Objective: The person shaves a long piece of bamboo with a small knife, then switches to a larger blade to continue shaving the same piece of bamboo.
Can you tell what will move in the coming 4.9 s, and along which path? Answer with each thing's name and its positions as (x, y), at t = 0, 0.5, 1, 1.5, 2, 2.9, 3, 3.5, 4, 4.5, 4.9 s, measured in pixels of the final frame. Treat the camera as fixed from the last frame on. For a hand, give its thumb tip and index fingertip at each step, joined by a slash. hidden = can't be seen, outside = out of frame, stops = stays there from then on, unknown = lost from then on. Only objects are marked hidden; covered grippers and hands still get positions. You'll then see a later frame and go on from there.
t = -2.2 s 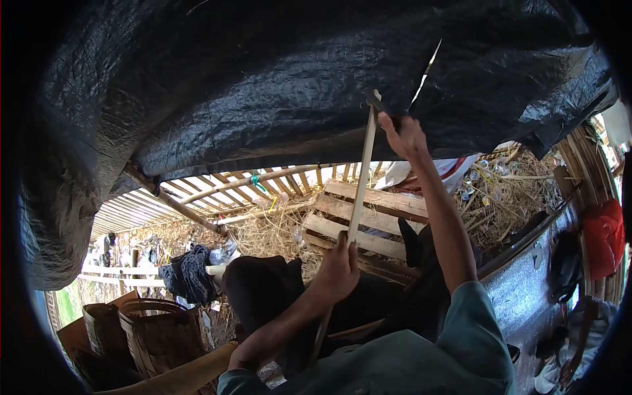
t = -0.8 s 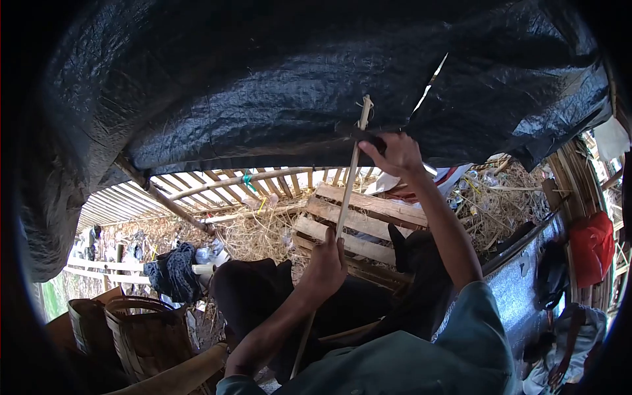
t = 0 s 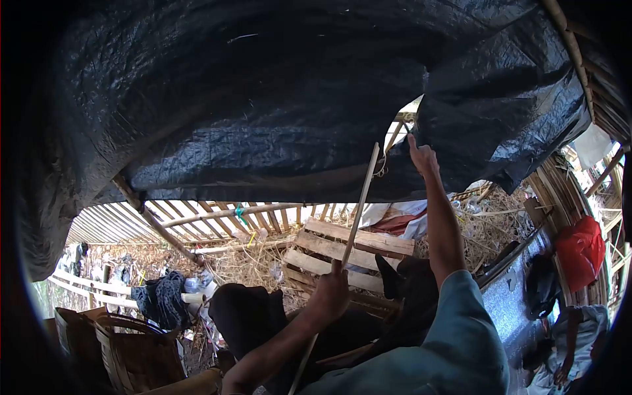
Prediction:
long bamboo strip: (344, 265) (330, 260) (329, 259) (327, 257) (325, 255) (344, 259) (344, 260) (332, 253) (331, 251) (333, 256) (318, 244)
broad knife with metal handle: (416, 144) (390, 202) (394, 210) (349, 252) (342, 252) (385, 166) (386, 163) (412, 152) (366, 183) (412, 179) (397, 200)
left hand: (343, 282)/(342, 275) (336, 260)/(333, 263) (333, 254)/(339, 268) (331, 260)/(333, 263) (324, 266)/(325, 259) (349, 259)/(342, 266) (349, 259)/(343, 268) (333, 267)/(327, 273) (330, 264)/(326, 270) (332, 265)/(328, 274) (316, 242)/(320, 261)
right hand: (409, 137)/(417, 152) (375, 198)/(385, 198) (390, 198)/(389, 218) (338, 263)/(348, 247) (329, 264)/(346, 249) (377, 166)/(390, 168) (378, 165)/(391, 168) (411, 148)/(415, 167) (354, 187)/(367, 185) (407, 159)/(407, 181) (409, 180)/(387, 205)

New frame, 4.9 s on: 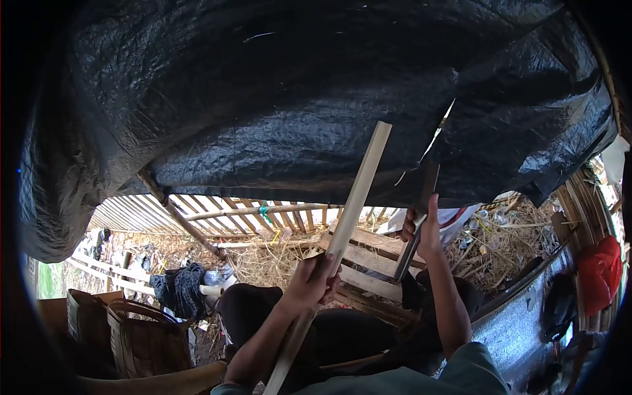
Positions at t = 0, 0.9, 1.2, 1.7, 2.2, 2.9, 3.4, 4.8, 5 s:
long bamboo strip: (334, 255) (312, 233) (318, 235) (343, 243) (338, 244) (339, 251) (341, 245) (317, 243) (323, 248)
broad knife with metal handle: (422, 213) (423, 210) (411, 201) (405, 208) (363, 248) (356, 250) (360, 230) (428, 185) (405, 209)
left hand: (332, 253)/(335, 273) (311, 207)/(324, 222) (317, 211)/(328, 222) (341, 223)/(350, 235) (334, 228)/(343, 244) (340, 263)/(343, 264) (342, 267)/(345, 256) (320, 258)/(323, 263) (327, 259)/(330, 263)
right hand: (435, 192)/(411, 217) (430, 193)/(430, 195) (400, 203)/(398, 195) (397, 205)/(388, 215) (352, 257)/(364, 243) (347, 259)/(361, 249) (352, 234)/(360, 236) (422, 179)/(424, 188) (397, 210)/(402, 213)

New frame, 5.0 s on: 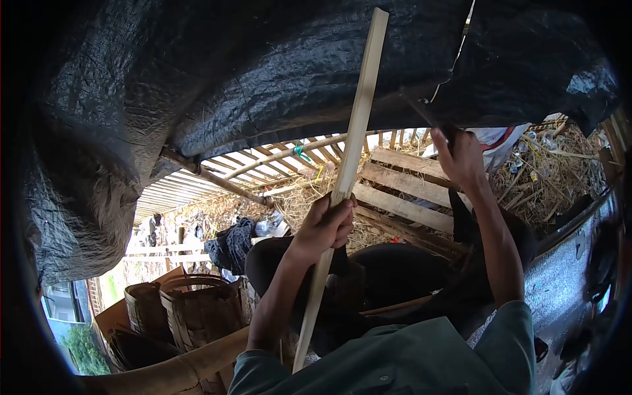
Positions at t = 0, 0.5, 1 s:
long bamboo strip: (344, 188) (369, 175) (365, 171)
broad knife with metal handle: (441, 128) (384, 193) (414, 133)
left hand: (349, 201)/(354, 205) (371, 200)/(370, 212) (370, 198)/(368, 206)
right hand: (431, 130)/(439, 134) (369, 208)/(389, 185) (397, 136)/(421, 141)

